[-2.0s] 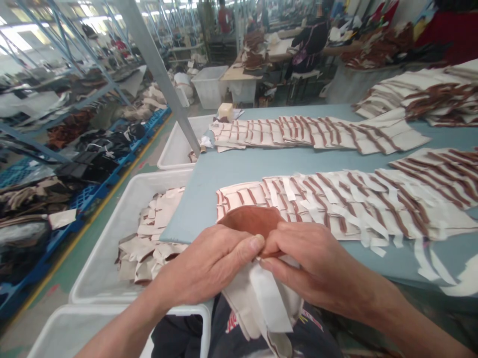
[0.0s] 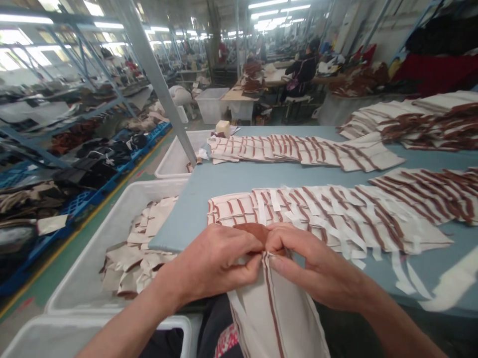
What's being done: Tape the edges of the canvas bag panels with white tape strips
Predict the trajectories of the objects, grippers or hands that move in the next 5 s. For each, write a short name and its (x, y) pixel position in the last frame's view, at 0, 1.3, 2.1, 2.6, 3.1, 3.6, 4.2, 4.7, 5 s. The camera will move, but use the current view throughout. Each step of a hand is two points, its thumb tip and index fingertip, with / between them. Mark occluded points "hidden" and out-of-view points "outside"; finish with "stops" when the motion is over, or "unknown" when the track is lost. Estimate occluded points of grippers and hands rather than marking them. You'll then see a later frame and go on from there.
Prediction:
cream canvas bag with brown lining and white tape: (270, 298) (244, 303) (245, 298) (240, 309) (248, 306) (255, 307) (248, 315) (265, 308) (268, 311)
left hand: (253, 256)/(260, 267) (244, 272)/(234, 283) (235, 267)/(235, 283) (241, 264)/(230, 280) (234, 268)/(229, 280) (241, 263)/(231, 277) (222, 267)/(225, 282) (230, 265)/(243, 265) (234, 268)/(250, 272)
right hand: (271, 255)/(279, 268) (245, 267)/(255, 271) (251, 261)/(255, 265) (246, 265)/(250, 271) (250, 263)/(248, 269) (251, 265)/(258, 271) (244, 265)/(239, 270) (247, 269)/(258, 269) (247, 266)/(258, 268)

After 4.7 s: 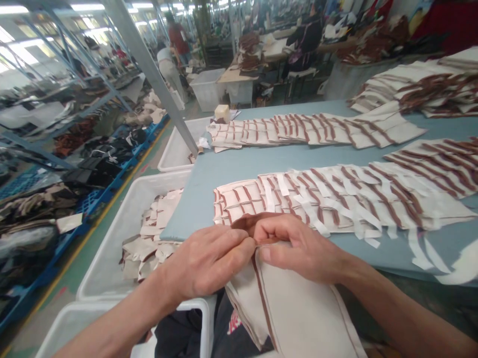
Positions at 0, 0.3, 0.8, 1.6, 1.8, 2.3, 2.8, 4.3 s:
cream canvas bag with brown lining and white tape: (284, 296) (287, 298) (274, 295) (287, 286) (281, 275) (258, 261) (259, 259) (254, 282)
left hand: (243, 254)/(257, 253) (247, 256)/(264, 259) (255, 256)/(241, 266) (281, 275)/(246, 277) (254, 251)/(237, 271) (256, 241)/(257, 240) (247, 225)/(253, 234) (262, 246)/(245, 262)
right hand: (261, 256)/(273, 255) (260, 253)/(272, 255) (273, 253)/(276, 267) (287, 253)/(290, 248) (302, 237)/(306, 239) (269, 240)/(277, 243) (258, 223)/(261, 211) (269, 252)/(268, 250)

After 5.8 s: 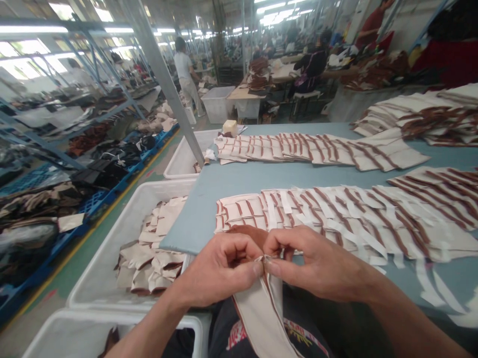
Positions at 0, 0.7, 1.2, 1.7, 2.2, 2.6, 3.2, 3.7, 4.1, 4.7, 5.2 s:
cream canvas bag with brown lining and white tape: (260, 300) (272, 300) (255, 299) (252, 291) (271, 266) (278, 282) (272, 283) (275, 294) (273, 303) (277, 309) (274, 306)
left hand: (267, 267)/(256, 275) (259, 251)/(265, 268) (263, 266)/(250, 271) (260, 253)/(247, 264) (260, 230)/(253, 243) (264, 248)/(261, 255) (257, 256)/(260, 265) (253, 272)/(258, 280) (262, 280)/(269, 280) (262, 280)/(274, 287) (272, 286)/(262, 295)
right hand: (267, 262)/(272, 270) (272, 246)/(272, 259) (253, 253)/(260, 255) (265, 255)/(247, 228) (263, 237)/(258, 235) (271, 248)/(274, 249) (272, 253)/(267, 255) (275, 269)/(278, 277) (277, 281)/(278, 286) (281, 290)/(286, 292) (291, 282)/(288, 294)

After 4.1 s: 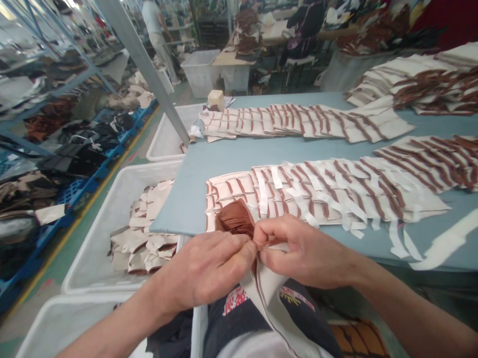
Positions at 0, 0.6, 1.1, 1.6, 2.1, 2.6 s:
cream canvas bag with brown lining and white tape: (261, 276) (265, 282) (262, 279) (266, 278) (270, 281) (258, 272)
left hand: (248, 256)/(257, 254) (249, 255)/(262, 261) (260, 260)/(250, 269) (265, 252)/(250, 270) (268, 263)/(245, 275) (234, 247)/(202, 269)
right hand: (266, 254)/(267, 259) (269, 263)/(275, 264) (280, 254)/(277, 266) (277, 252)/(272, 261) (279, 240)/(288, 262) (283, 242)/(291, 249)

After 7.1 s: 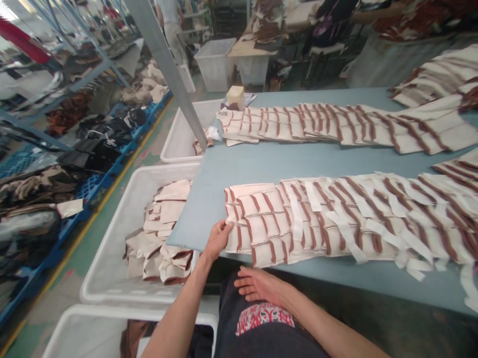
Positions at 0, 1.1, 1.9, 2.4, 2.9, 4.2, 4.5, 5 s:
cream canvas bag with brown lining: (242, 219) (215, 231) (227, 252) (313, 250) (331, 281) (328, 316) (329, 357) outside
flat cream canvas bag panel: (231, 220) (187, 232) (195, 254) (190, 261) (221, 229) (223, 236) stops
left hand: (234, 223)/(235, 223) (193, 238)/(197, 233) (200, 255)/(201, 255) (172, 256)/(171, 259) (191, 221)/(190, 220) outside outside outside
right hand: (239, 264)/(238, 276) (221, 271)/(216, 240) (241, 248)/(239, 250) (322, 231)/(315, 229) (374, 281)/(353, 260) (336, 293)/(327, 279) (327, 324)/(326, 311) (377, 353)/(365, 340)

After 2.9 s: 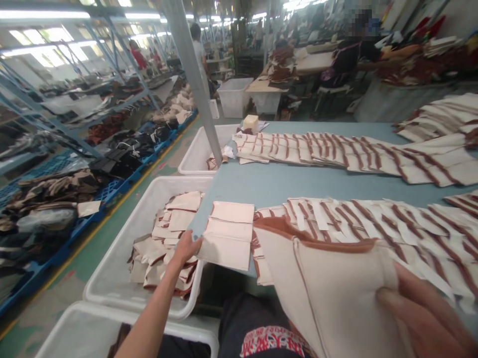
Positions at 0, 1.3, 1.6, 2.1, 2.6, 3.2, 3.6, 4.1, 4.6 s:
cream canvas bag with brown lining: (332, 293) (338, 340) outside outside outside outside outside outside outside
left hand: (202, 224)/(201, 224) (305, 342)/(290, 341) outside outside outside outside outside outside outside
right hand: (366, 281)/(348, 263) (332, 288)/(325, 282) (323, 318)/(325, 312) (367, 342)/(357, 331) outside outside outside outside outside

